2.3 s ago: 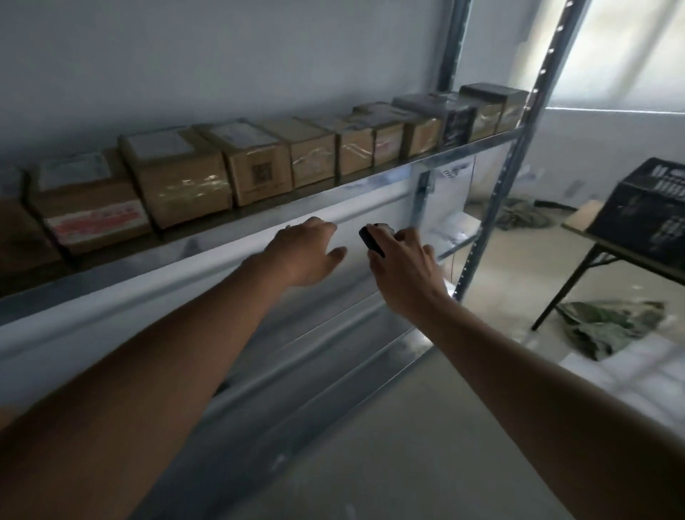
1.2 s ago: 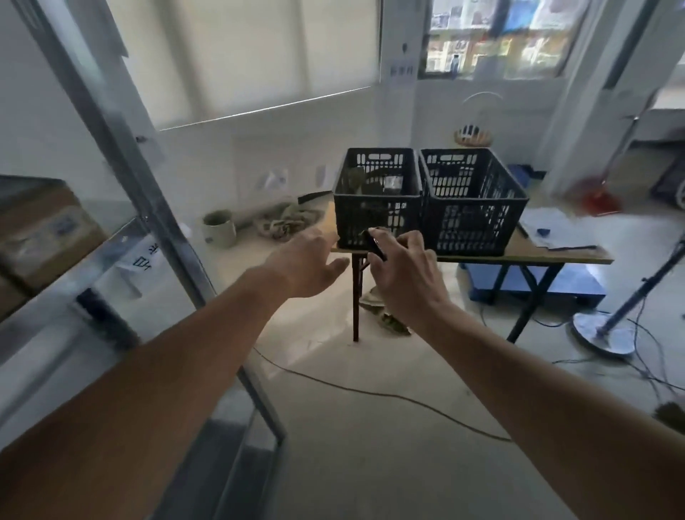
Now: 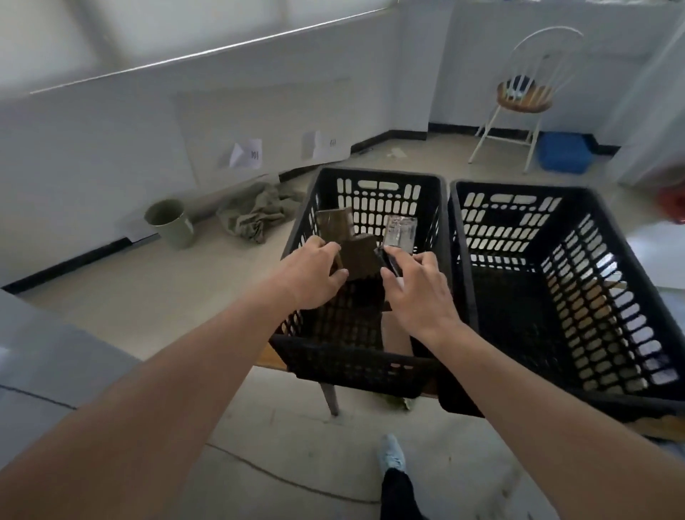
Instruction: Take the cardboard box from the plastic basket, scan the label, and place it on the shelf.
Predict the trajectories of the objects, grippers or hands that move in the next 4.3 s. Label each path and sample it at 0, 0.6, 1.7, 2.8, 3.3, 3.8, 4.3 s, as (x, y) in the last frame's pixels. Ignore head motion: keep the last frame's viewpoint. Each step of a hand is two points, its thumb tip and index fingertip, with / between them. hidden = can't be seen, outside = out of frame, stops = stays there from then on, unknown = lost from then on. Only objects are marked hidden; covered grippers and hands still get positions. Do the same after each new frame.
black handheld scanner phone: (387, 261) (388, 227) (387, 251) (436, 211) stops
small cardboard box with handwritten characters on its label: (334, 225) (342, 215) (353, 223) (369, 152) (359, 138) (361, 136) (358, 141)
left hand: (348, 269)/(337, 242) (353, 225)/(346, 205) (357, 214)/(327, 212) (378, 174)/(356, 142) (367, 165)/(341, 125) (369, 145)/(356, 85) (365, 125)/(346, 102)
right hand: (383, 266)/(388, 245) (383, 222)/(380, 219) (383, 224)/(377, 224) (437, 212)/(419, 197) (438, 210)/(416, 194) (436, 215)/(416, 198) (436, 216)/(416, 200)

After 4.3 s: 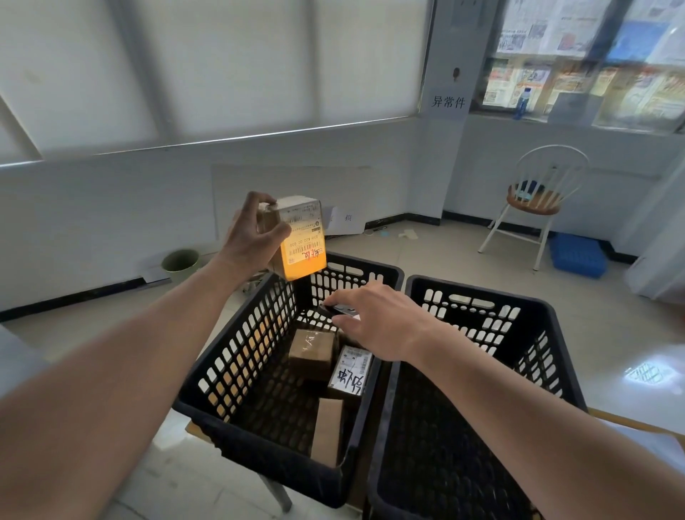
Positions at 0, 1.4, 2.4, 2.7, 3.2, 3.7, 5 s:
black handheld scanner phone: (341, 311) (117, 416) hidden hidden hidden hidden hidden
small cardboard box with handwritten characters on its label: (296, 236) outside hidden hidden hidden hidden hidden
left hand: (290, 227)/(277, 207) outside unknown
right hand: (332, 316)/(324, 297) (78, 365)/(82, 328) unknown

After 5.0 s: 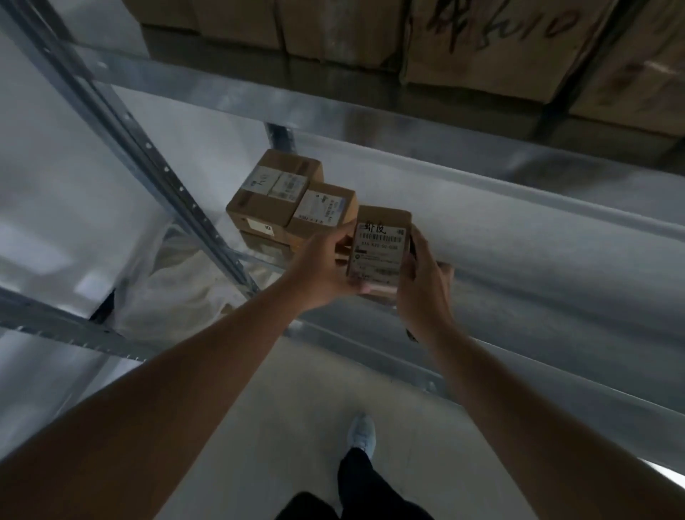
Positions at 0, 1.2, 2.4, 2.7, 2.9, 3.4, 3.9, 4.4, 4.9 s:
black handheld scanner phone: (411, 281) (390, 262) (454, 268) (618, 391) outside hidden hidden hidden hidden
small cardboard box with handwritten characters on its label: (379, 249) (365, 233) (357, 256) (357, 256) (357, 256) hidden hidden hidden hidden
left hand: (372, 290)/(368, 235) (354, 255)/(351, 213) (381, 266)/(391, 216) (491, 345)/(496, 269) outside unknown
right hand: (411, 251)/(414, 221) (396, 237)/(395, 217) (433, 281)/(444, 239) (583, 408)/(612, 336) outside unknown

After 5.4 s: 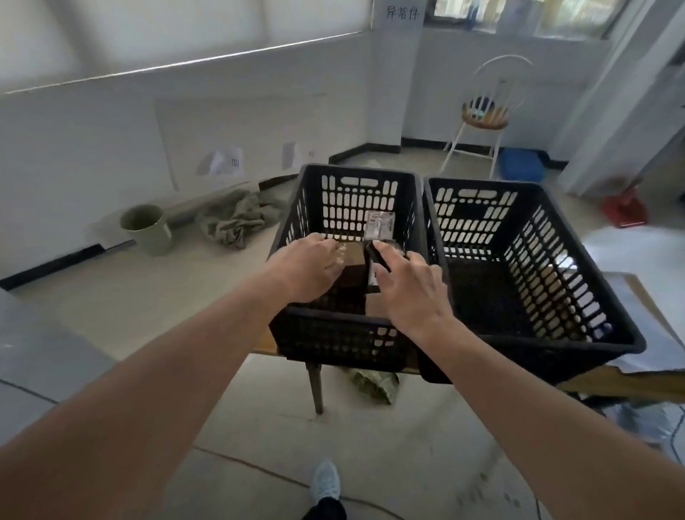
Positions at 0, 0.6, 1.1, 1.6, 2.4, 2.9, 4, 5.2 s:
black handheld scanner phone: (380, 255) (369, 232) (368, 238) (367, 239) (368, 229) (363, 224) (331, 172) hidden
cardboard box with label marked 9500: (351, 264) (351, 264) (344, 266) (342, 262) (340, 208) (339, 188) (289, 161) hidden
left hand: (345, 257)/(338, 242) (342, 246)/(333, 237) (333, 242)/(330, 248) (342, 249)/(333, 255) (340, 198)/(327, 185) (331, 178)/(325, 170) (279, 202)/(233, 161) unknown
right hand: (377, 261)/(379, 237) (366, 234)/(368, 223) (367, 238)/(368, 229) (365, 239)/(366, 229) (363, 231)/(359, 220) (360, 226)/(353, 215) (328, 159)/(307, 133) unknown

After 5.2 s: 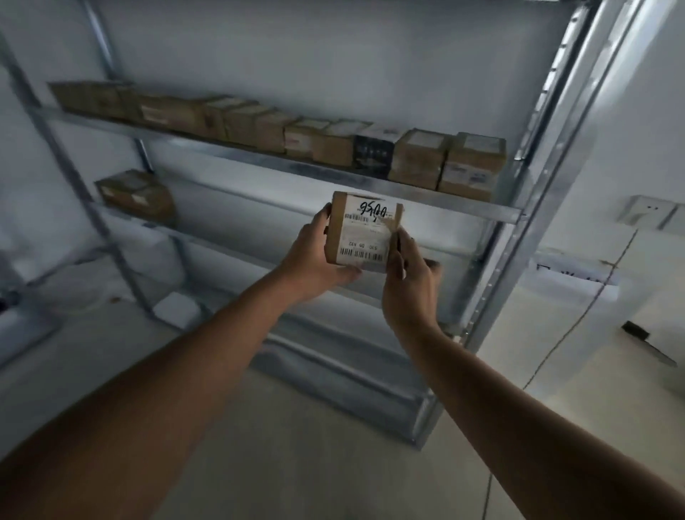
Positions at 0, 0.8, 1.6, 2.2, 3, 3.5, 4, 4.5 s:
black handheld scanner phone: (399, 255) (210, 188) (156, 182) (174, 194) (176, 202) (177, 199) (161, 178) (165, 166)
cardboard box with label marked 9500: (363, 231) (181, 181) (137, 177) (159, 186) (164, 195) (162, 195) (148, 184) (148, 184)
left hand: (365, 271)/(354, 210) (189, 205)/(167, 176) (134, 192)/(129, 175) (151, 195)/(154, 181) (154, 202)/(163, 187) (151, 202)/(164, 188) (148, 185)/(162, 176) (158, 170)/(173, 164)
right hand: (399, 245)/(405, 221) (207, 184)/(206, 171) (154, 178)/(157, 171) (172, 190)/(178, 186) (175, 199)/(181, 196) (174, 197)/(183, 195) (156, 179)/(166, 173) (159, 168)/(169, 160)

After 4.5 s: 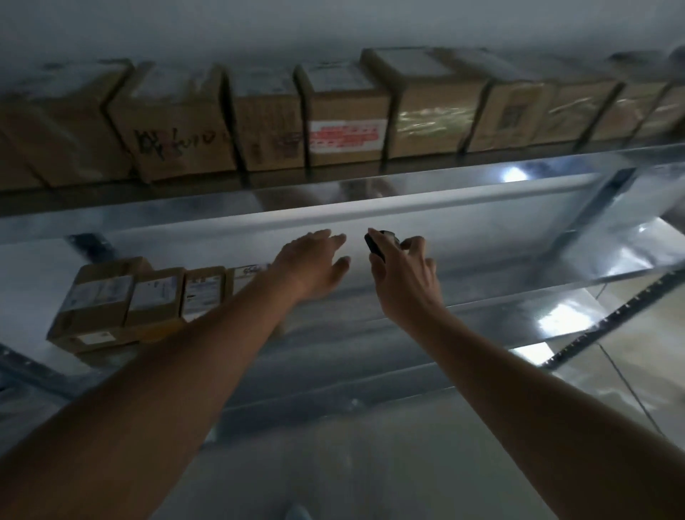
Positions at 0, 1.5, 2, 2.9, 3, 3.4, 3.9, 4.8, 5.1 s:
black handheld scanner phone: (380, 242) outside outside outside outside outside outside outside outside
left hand: (349, 256)/(343, 228) outside outside outside outside outside outside outside outside
right hand: (375, 253)/(373, 226) outside outside outside outside outside outside outside outside

